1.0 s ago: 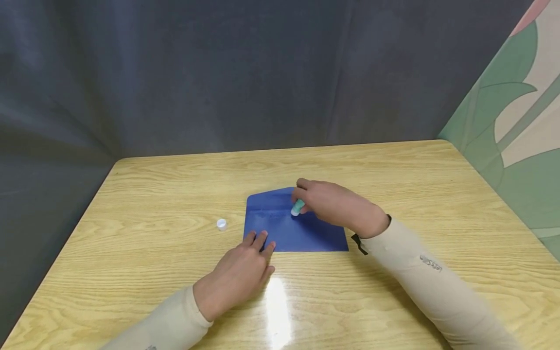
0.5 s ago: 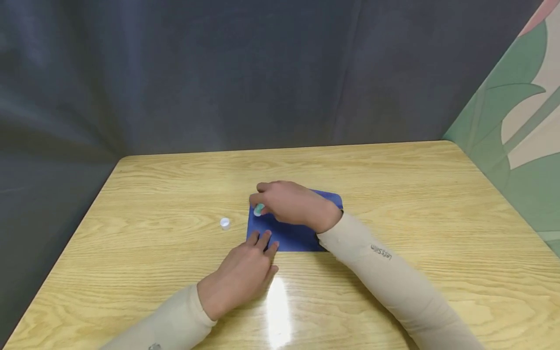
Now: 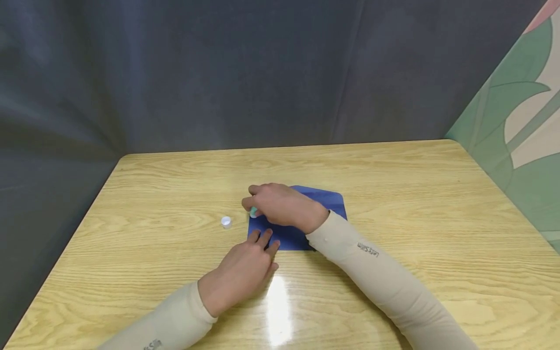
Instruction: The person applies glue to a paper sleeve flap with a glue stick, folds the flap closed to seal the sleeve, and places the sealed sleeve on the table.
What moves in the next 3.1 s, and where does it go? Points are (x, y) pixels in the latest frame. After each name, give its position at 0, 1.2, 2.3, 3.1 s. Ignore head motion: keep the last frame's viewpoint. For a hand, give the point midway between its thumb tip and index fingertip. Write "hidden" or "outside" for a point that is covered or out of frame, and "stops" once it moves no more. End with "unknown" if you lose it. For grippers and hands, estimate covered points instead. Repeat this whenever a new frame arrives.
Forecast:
green and white glue stick: (255, 211) (282, 211) (344, 209) (306, 209)
right hand: (259, 215) (287, 214) (352, 215) (314, 213)

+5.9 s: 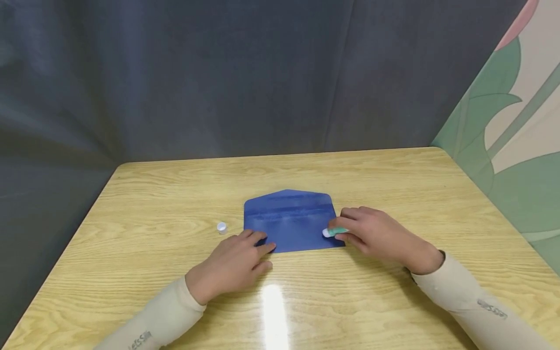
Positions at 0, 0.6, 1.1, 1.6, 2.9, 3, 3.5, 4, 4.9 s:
left hand: (279, 255) (261, 218) (264, 215) (266, 219) (271, 231) stops
right hand: (340, 236) (338, 238) (340, 238) (339, 240) (336, 243) (337, 243) (336, 244) (335, 246) (333, 248)

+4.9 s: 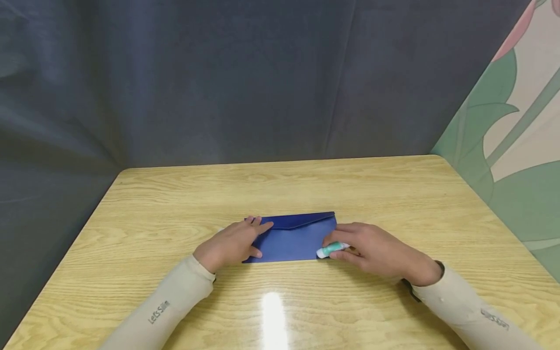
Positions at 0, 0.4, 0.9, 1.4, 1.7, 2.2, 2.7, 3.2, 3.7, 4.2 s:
left hand: (274, 239) (275, 239) (277, 240) (279, 239) (282, 238) (289, 240) (290, 240) (294, 240) (295, 240) (300, 238)

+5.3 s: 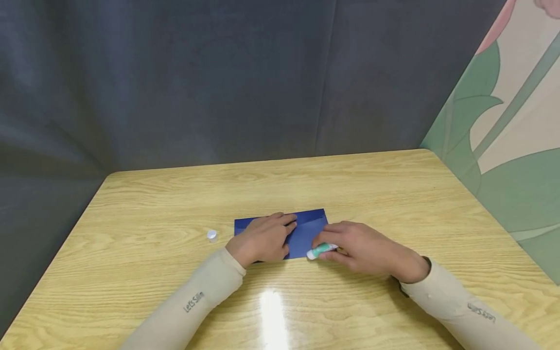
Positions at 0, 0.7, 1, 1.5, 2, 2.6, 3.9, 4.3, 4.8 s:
left hand: (300, 234) (310, 228) (314, 228) (319, 229) (324, 228) (320, 227) (316, 225) stops

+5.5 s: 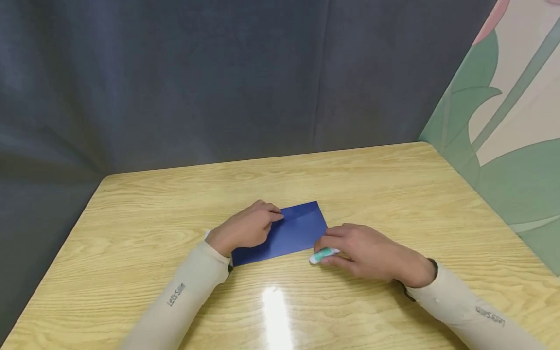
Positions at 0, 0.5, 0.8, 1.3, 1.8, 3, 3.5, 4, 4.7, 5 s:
left hand: (283, 220) (278, 230) (280, 230) (281, 231) (283, 236) (282, 239) (290, 232) (298, 227) (292, 237) (288, 235)

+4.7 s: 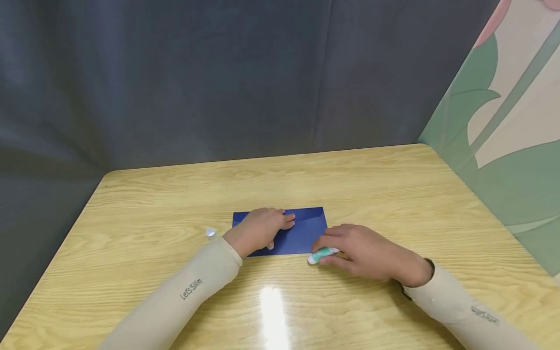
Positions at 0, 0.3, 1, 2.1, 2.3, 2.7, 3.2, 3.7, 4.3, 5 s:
green and white glue stick: (323, 255) (321, 256) (322, 255) (321, 256) (322, 255) (321, 256) (321, 257) (321, 257) (321, 254) (314, 242)
left hand: (291, 235) (288, 233) (283, 233) (279, 231) (279, 232) (281, 235) (285, 236) (284, 246) (279, 252) (287, 245)
right hand: (324, 260) (322, 262) (322, 261) (322, 261) (322, 261) (321, 263) (322, 262) (322, 263) (321, 261) (314, 245)

